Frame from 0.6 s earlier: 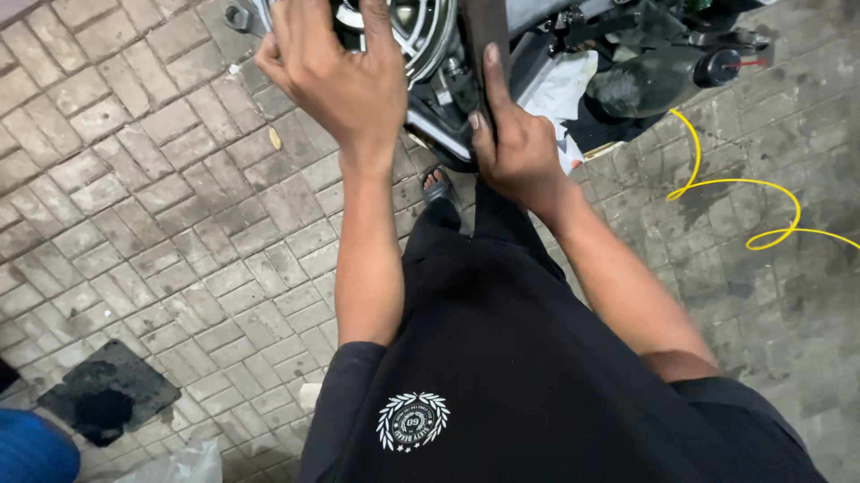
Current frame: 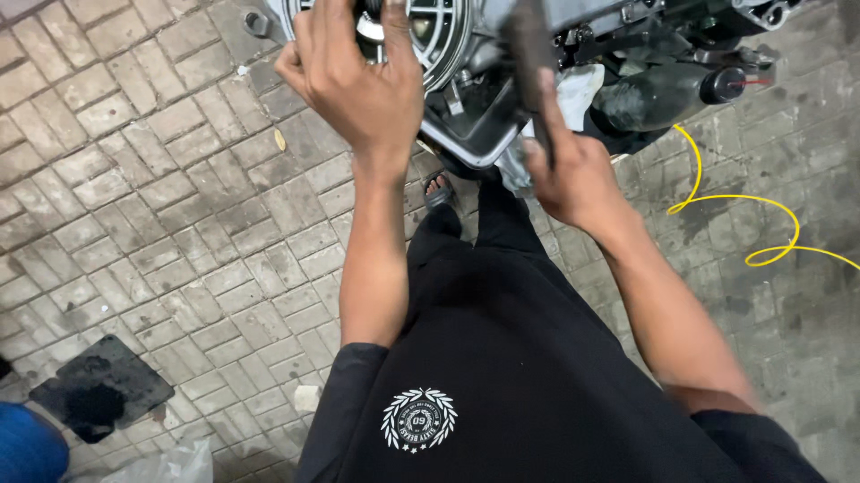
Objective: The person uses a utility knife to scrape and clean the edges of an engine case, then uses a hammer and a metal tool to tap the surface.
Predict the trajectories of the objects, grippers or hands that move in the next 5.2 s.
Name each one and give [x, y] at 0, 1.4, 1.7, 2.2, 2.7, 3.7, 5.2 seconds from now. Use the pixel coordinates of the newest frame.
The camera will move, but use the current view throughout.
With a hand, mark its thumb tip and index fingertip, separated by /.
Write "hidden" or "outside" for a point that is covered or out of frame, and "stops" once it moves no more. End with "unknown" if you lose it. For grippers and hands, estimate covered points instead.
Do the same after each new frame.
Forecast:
wooden-handled wire brush: [536, 78] [538, 82] [515, 64] [572, 80] [557, 76] [494, 131] [469, 101]
right hand: [530, 147]/[547, 77] [539, 143]/[551, 71] [514, 129]/[525, 56] [568, 138]/[583, 67] [561, 126]/[550, 51] [495, 163]/[498, 125] [497, 101]/[450, 76]

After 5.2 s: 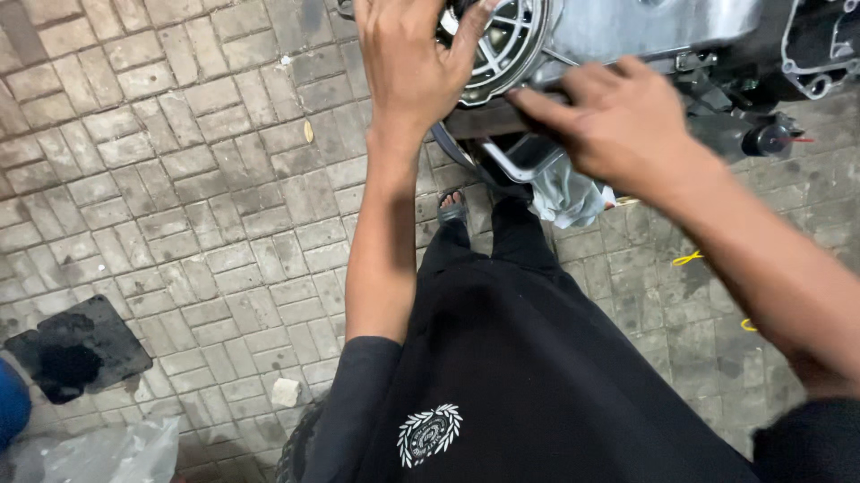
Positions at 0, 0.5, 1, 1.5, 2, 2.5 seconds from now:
wooden-handled wire brush: [527, 117] [625, 93] [561, 115] [670, 113] [747, 48] outside
right hand: [553, 121]/[513, 91] [660, 123]/[633, 82] [561, 116]/[573, 101] [669, 109]/[683, 96] [741, 103]/[765, 35] [687, 43]/outside

